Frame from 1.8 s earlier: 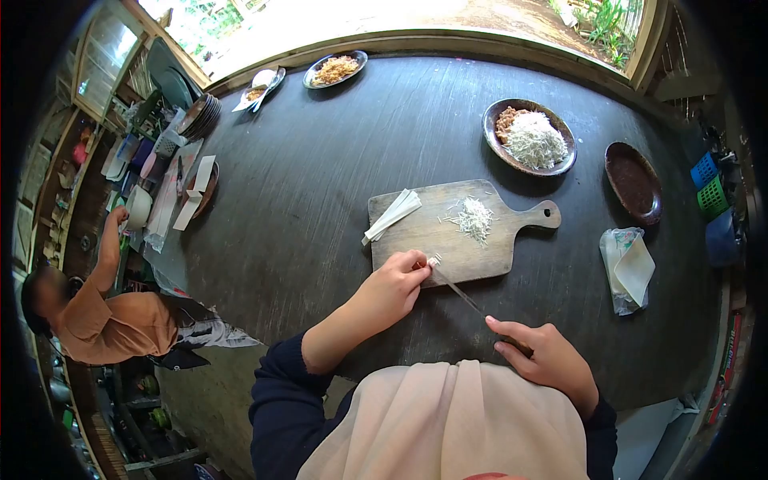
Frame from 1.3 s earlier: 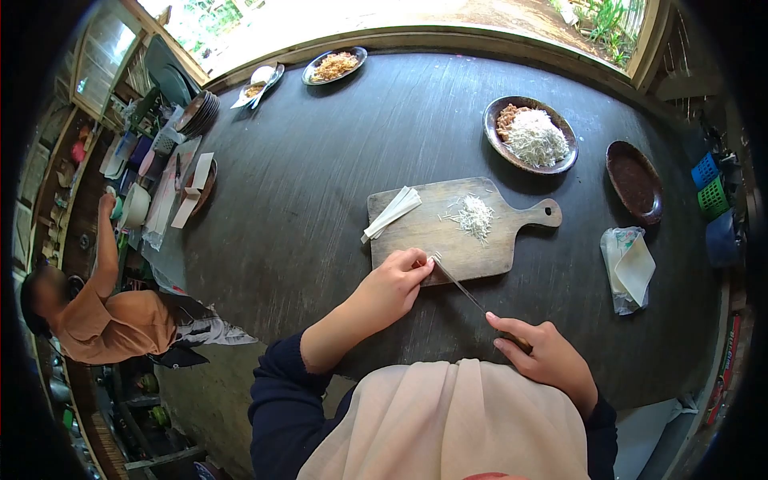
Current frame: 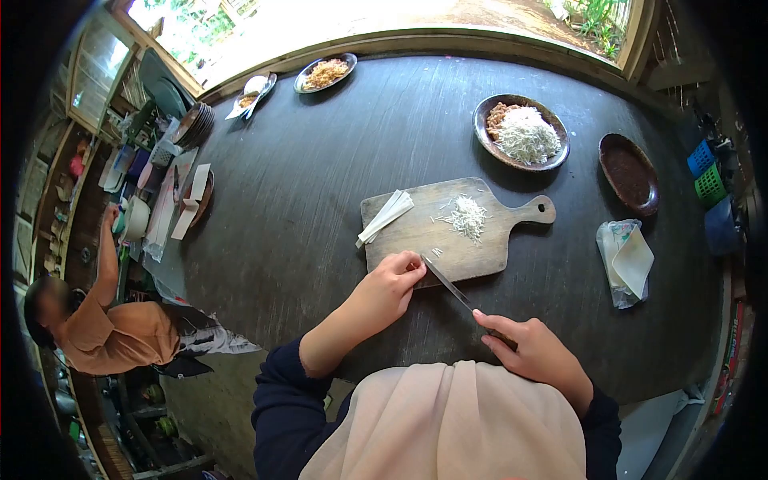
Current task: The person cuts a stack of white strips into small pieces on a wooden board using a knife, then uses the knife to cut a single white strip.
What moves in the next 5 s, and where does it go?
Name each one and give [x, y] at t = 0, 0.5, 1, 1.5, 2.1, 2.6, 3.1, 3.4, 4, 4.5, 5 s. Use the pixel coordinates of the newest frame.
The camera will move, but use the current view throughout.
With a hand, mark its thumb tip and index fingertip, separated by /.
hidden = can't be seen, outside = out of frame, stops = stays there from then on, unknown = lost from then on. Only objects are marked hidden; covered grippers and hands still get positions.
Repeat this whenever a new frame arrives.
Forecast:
kitchen knife: [466, 302] [475, 300] [471, 301] [468, 300] [470, 302] [470, 302] [472, 300] [471, 300] [475, 303] [480, 305] [489, 306]
left hand: [410, 285]/[425, 272] [412, 281]/[426, 267] [416, 272]/[426, 258] [415, 274]/[425, 257] [414, 275]/[426, 260] [410, 276]/[428, 261] [410, 273]/[426, 257] [410, 272]/[424, 255] [415, 277]/[424, 264] [426, 282]/[431, 265] [422, 281]/[432, 267]
right hand: [488, 343]/[478, 316] [498, 340]/[488, 312] [491, 341]/[482, 312] [488, 340]/[479, 312] [489, 340]/[480, 312] [488, 341]/[479, 313] [490, 331]/[480, 308] [489, 329]/[478, 307] [489, 332]/[480, 305] [499, 333]/[489, 308] [508, 338]/[500, 312]

